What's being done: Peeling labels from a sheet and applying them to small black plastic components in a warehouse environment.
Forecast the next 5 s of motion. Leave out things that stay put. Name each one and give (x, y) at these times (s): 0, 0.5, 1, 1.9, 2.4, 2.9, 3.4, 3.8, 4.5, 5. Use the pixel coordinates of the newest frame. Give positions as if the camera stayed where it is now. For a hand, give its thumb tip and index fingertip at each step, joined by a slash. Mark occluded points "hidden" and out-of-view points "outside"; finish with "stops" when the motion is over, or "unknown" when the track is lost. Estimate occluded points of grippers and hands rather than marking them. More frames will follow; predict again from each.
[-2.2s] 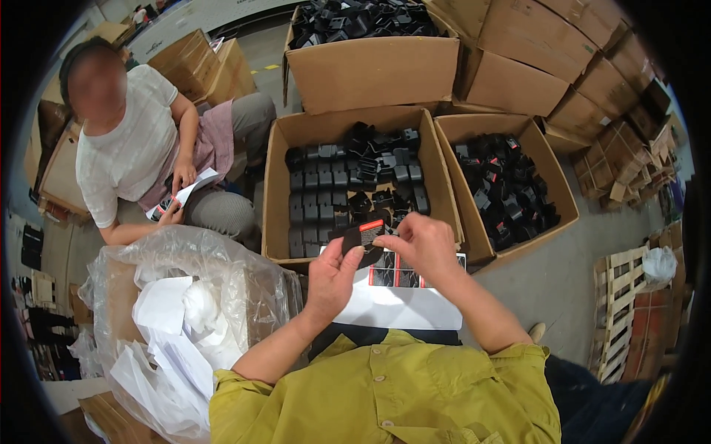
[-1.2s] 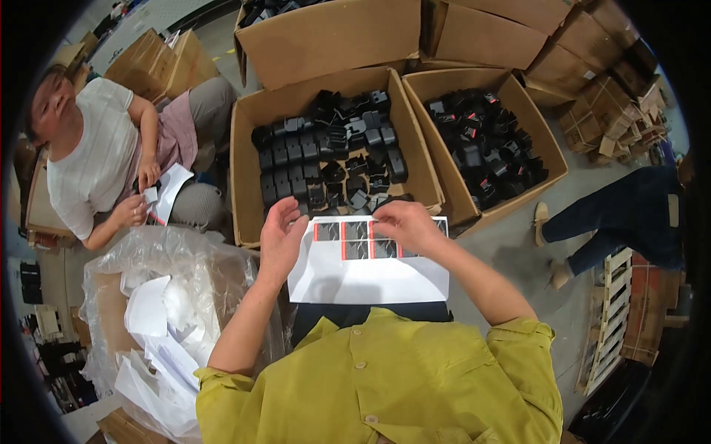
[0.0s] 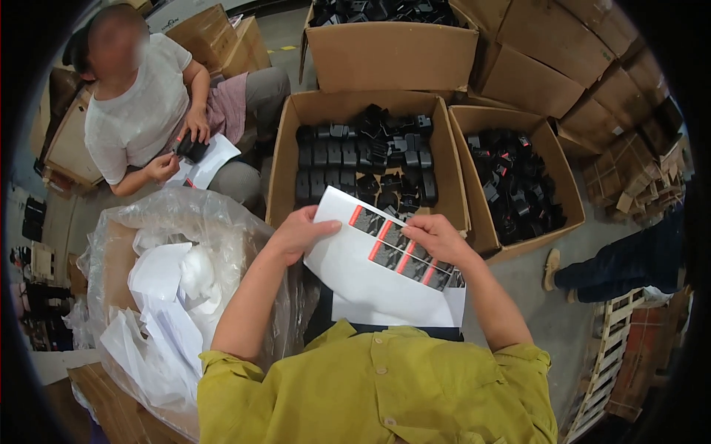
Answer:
black plastic component: hidden hidden hidden hidden hidden hidden hidden (432, 170) (393, 227) (354, 177)
white label sheet: (380, 261) (375, 282) (365, 288) (380, 297) (380, 297) (387, 284) (374, 290) (381, 281) (392, 267) (392, 267)
red and black label: (367, 220) (371, 245) (367, 246) (393, 216) (382, 216) (424, 185) (398, 201) (423, 161) (388, 149) (357, 192)
left hand: (341, 228)/(335, 214) (361, 244)/(365, 242) (357, 225)/(360, 244) (395, 259)/(387, 229) (378, 235)/(373, 228) (374, 277)/(369, 249) (367, 285)/(362, 258) (370, 275)/(367, 248) (391, 228)/(390, 212) (344, 175)/(354, 176)
right hand: (406, 232)/(407, 237) (379, 256)/(386, 241) (362, 259)/(370, 248) (396, 221)/(402, 225) (396, 218)/(397, 220) (425, 198)/(424, 186) (412, 219)/(404, 206) (422, 185)/(424, 170) (401, 203)/(402, 157) (375, 208)/(377, 204)

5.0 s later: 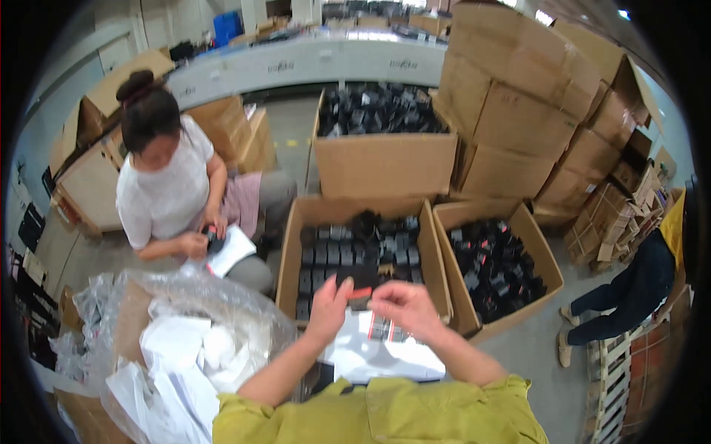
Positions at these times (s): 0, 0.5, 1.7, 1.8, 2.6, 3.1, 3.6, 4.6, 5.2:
black plastic component: (355, 284) (366, 290) (370, 299) (370, 299) (375, 315) (485, 265) hidden hidden hidden
white label sheet: (378, 350) (378, 350) (378, 350) (378, 350) (378, 350) (378, 350) (376, 338) (361, 317) (357, 325)
red and black label: (360, 297) (375, 295) (377, 293) (377, 293) (379, 307) hidden hidden hidden hidden
left hand: (349, 283)/(355, 283) (358, 288)/(366, 285) (363, 297)/(370, 294) (364, 299)/(370, 295) (368, 309)/(375, 305) (353, 318)/(345, 301) (336, 325)/(327, 311) (335, 318)/(337, 311) (342, 326)/(348, 313)
right hand: (372, 307)/(373, 305) (384, 301)/(385, 300) (386, 298)/(388, 299) (386, 297)/(388, 299) (380, 309)/(381, 298) (478, 274)/(474, 280) (385, 321)/(387, 311) (392, 294)/(393, 301) (380, 303)/(378, 308)

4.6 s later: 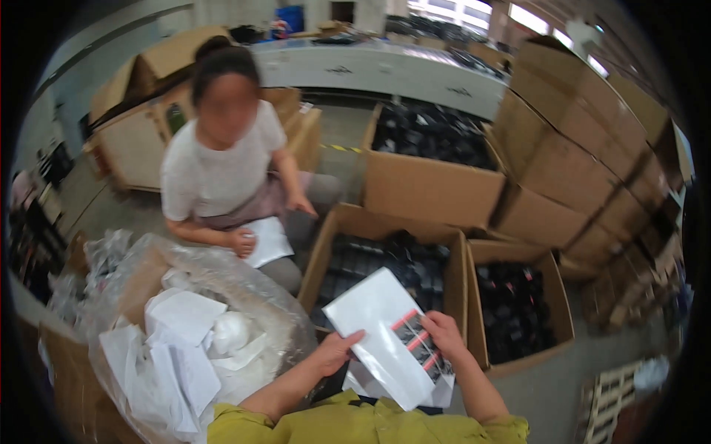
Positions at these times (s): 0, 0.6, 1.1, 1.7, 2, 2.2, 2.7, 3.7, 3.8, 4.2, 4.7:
white label sheet: (387, 336) (380, 344) (377, 319) (397, 349) (387, 343) (387, 349) (379, 368) (387, 365) stops
red and black label: (404, 324) (396, 333) (401, 307) (420, 332) (419, 336) (419, 339) (417, 345) (423, 310) (438, 303) (423, 322) (426, 331)
left hand: (361, 332)/(363, 326) (367, 342)/(374, 330) (373, 327)/(381, 316) (395, 354)/(400, 340) (387, 355)/(390, 340) (389, 356)/(394, 341) (362, 394)/(363, 396) (374, 340)/(361, 311) (381, 335)/(373, 308) (366, 327)/(371, 324) (358, 342)/(362, 341)
right hand: (421, 320)/(420, 327) (406, 326)/(402, 330) (404, 329)/(405, 319) (420, 332)/(415, 337) (407, 344)/(408, 341) (412, 343)/(410, 341) (422, 337)/(421, 340) (428, 321)/(428, 320) (435, 319)/(437, 313) (421, 342)/(427, 324) (423, 347)/(429, 327)

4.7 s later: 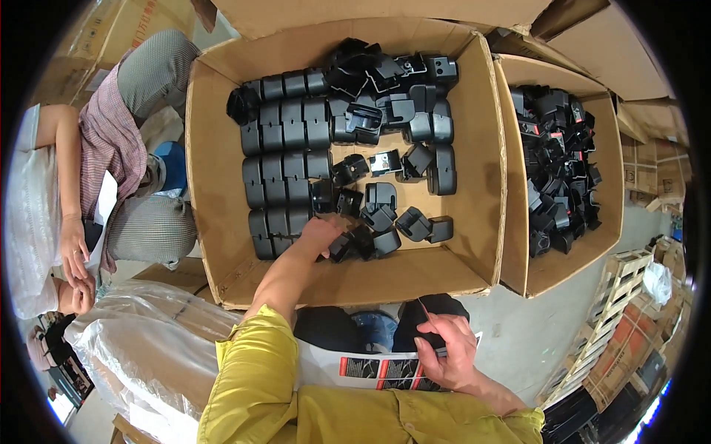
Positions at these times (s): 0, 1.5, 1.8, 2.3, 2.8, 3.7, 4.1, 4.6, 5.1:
black plastic component: hidden (315, 278) (343, 416) outside outside outside outside outside outside
white label sheet: (361, 372) (358, 366) outside stops
red and black label: (424, 310) (392, 285) (392, 379) outside outside outside outside outside outside
left hand: (330, 243)/(336, 235) (272, 234)/(346, 238) (313, 409)/(370, 409) outside outside outside outside outside outside
right hand: (420, 340)/(431, 317) (405, 318)/(409, 298) (384, 430)/(384, 367) outside/(424, 414) outside outside outside outside outside

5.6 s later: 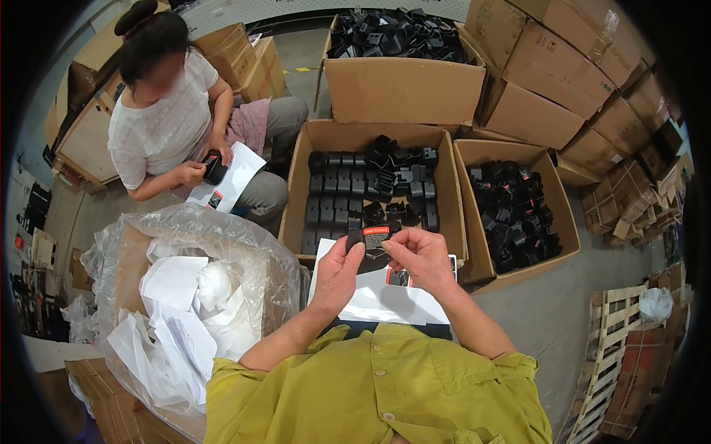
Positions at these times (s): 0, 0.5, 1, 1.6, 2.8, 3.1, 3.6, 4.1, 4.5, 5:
black plastic component: (371, 248) (370, 246) (370, 245) (370, 247) (373, 246) (375, 261) (371, 261) (374, 253) (372, 253) (359, 262)
red and black label: (377, 241) (377, 238) (377, 244) (375, 243) (378, 236) (383, 254) (379, 253) (381, 244) (379, 246) (363, 254)
left hand: (360, 246)/(367, 238) (362, 244)/(369, 236) (356, 239)/(368, 234) (357, 243)/(368, 238) (361, 247)/(358, 236) (364, 255)/(370, 248) (366, 250)/(370, 248) (376, 248)/(373, 241) (369, 250)/(368, 241) (357, 252)/(359, 246)
right hand: (387, 244)/(388, 249) (384, 245)/(389, 249) (386, 249)/(390, 253) (384, 247)/(386, 252) (377, 248)/(394, 247) (380, 255)/(381, 236) (373, 262)/(376, 241) (389, 238)/(378, 238) (374, 260)/(377, 237) (363, 275)/(374, 242)

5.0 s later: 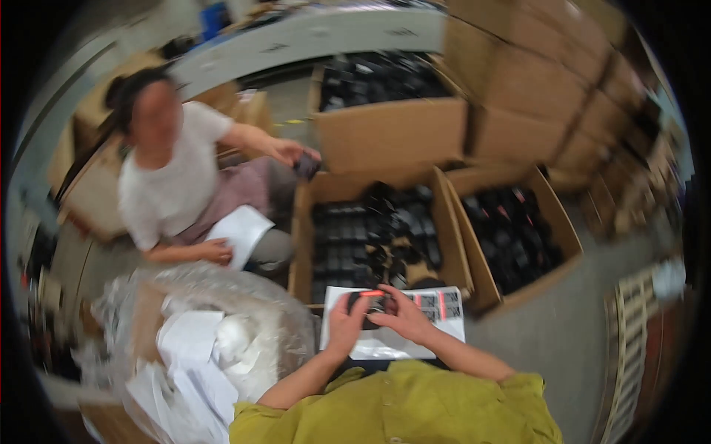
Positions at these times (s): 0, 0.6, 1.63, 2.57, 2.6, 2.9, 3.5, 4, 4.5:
black plastic component: (369, 309) (499, 213) hidden hidden hidden hidden hidden hidden hidden
white label sheet: (383, 330) (383, 330) (385, 327) (386, 321) (389, 317) (400, 277) (367, 272) (356, 267) (350, 283)
red and black label: (372, 301) (506, 215) hidden hidden hidden hidden hidden hidden hidden
left hand: (366, 300)/(367, 294) (359, 303)/(360, 299) outside (334, 302)/(317, 286) (337, 300)/(319, 285) (361, 303)/(346, 292) (340, 281)/(355, 273) (342, 269)/(353, 254) (356, 277)/(361, 270)
right hand: (374, 320)/(382, 288) (483, 236)/(473, 240) (406, 301)/(410, 290) (410, 299)/(411, 302) (416, 294)/(417, 297) (436, 263)/(434, 267) (422, 258)/(421, 267) (397, 274)/(401, 283) (375, 285)/(374, 275)

